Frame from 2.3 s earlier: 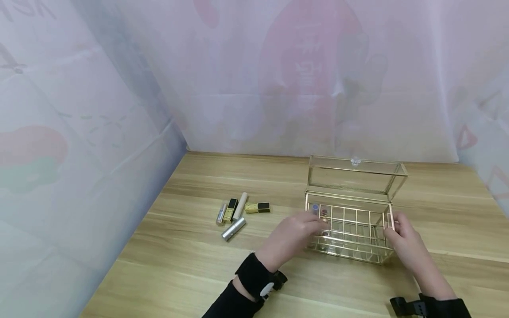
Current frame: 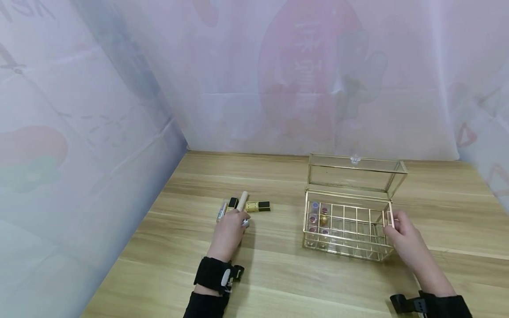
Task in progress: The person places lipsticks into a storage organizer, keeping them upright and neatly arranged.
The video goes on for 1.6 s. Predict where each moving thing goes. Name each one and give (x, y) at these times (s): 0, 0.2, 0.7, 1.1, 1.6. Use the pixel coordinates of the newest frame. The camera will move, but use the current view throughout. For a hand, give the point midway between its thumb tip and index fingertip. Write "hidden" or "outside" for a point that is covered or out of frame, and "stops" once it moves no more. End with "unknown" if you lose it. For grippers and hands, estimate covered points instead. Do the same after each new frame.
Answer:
silver cylindrical lipstick: (243, 225) (243, 224) (246, 217) (260, 207) hidden
left hand: (241, 221) (241, 219) (244, 207) (257, 200) unknown

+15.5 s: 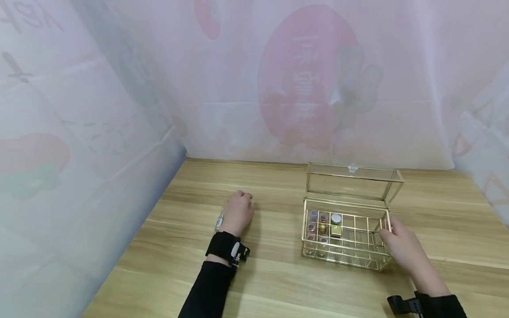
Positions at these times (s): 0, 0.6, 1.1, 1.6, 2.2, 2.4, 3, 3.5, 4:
slim beige lipstick: hidden hidden (249, 203) (250, 204) (256, 208) (261, 207) (278, 206) (288, 203) hidden
left hand: (246, 202) (241, 202) (241, 202) (245, 200) (251, 197) (257, 197) (275, 197) (286, 193) unknown

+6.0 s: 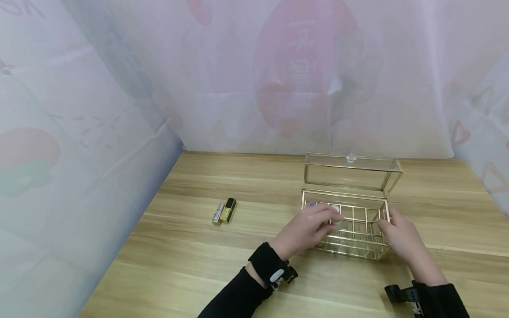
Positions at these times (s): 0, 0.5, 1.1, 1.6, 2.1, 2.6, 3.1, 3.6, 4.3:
left hand: (332, 224) (332, 228) (331, 230) (331, 230) (332, 229) (329, 229) (294, 207) (253, 200) (233, 202)

